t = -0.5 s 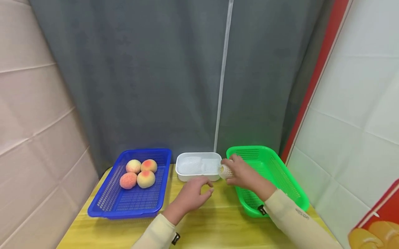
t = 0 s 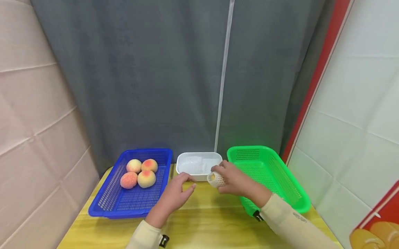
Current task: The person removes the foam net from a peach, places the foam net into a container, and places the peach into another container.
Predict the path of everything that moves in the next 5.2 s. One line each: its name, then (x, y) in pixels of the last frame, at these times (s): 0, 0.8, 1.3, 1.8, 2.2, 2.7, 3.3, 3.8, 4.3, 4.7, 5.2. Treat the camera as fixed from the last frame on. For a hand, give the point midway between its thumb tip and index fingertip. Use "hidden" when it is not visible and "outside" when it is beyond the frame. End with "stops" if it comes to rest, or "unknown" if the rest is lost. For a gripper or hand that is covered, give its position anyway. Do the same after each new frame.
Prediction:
yellow-pink peach: (216, 179) (204, 189) (200, 199) (198, 204) (196, 203) (196, 203) (200, 202) stops
white foam net: (216, 179) (203, 189) (198, 199) (196, 204) (195, 203) (194, 203) (199, 202) stops
left hand: (195, 185) (190, 181) (192, 181) (195, 183) (195, 183) (195, 183) (195, 185) (194, 186) (194, 191) (190, 193) (189, 194)
right hand: (215, 182) (203, 192) (200, 202) (196, 207) (193, 204) (193, 205) (195, 199) (204, 193) (205, 197) (202, 199) (201, 201)

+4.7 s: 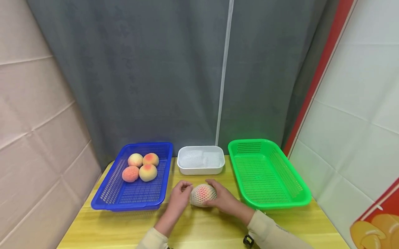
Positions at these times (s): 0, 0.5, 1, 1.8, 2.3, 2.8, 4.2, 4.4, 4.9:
yellow-pink peach: (203, 195) (203, 195) (203, 193) (205, 177) (205, 176) (205, 178) (198, 181) (197, 181) (194, 179)
white foam net: (203, 195) (202, 195) (202, 193) (204, 177) (204, 176) (203, 178) stops
left hand: (192, 187) (191, 188) (191, 187) (185, 177) (191, 179) (196, 182) (197, 184) (196, 183) (194, 181)
right hand: (204, 193) (203, 195) (202, 193) (204, 178) (204, 176) (201, 179) (199, 181) (201, 181) (205, 182)

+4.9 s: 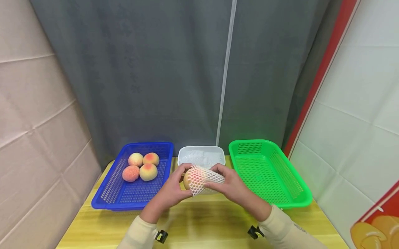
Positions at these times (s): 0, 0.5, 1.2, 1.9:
white foam net: (204, 179) (206, 179) (210, 169) (207, 144)
right hand: (206, 182) (209, 185) (213, 173) (213, 148)

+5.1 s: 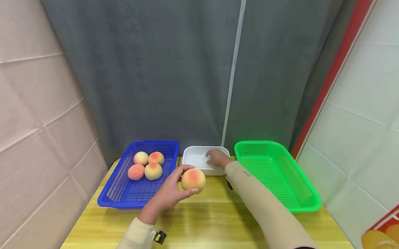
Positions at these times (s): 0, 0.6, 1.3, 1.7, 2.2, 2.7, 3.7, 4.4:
yellow-pink peach: (193, 181) (193, 180) (194, 180) (193, 181) (194, 181) (178, 178) (144, 170) (134, 169)
left hand: (195, 180) (195, 180) (196, 180) (195, 180) (196, 182) (179, 179) (144, 172) (134, 171)
right hand: (206, 161) (204, 155) (209, 169) (209, 180) (208, 184) (210, 186) (212, 189) (212, 191)

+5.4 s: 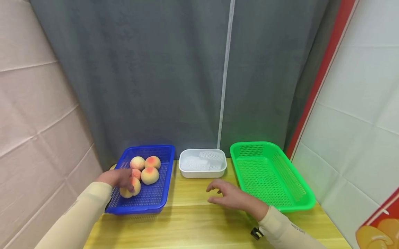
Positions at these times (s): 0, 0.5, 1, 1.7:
left hand: (131, 187) (126, 190) (125, 193) unknown

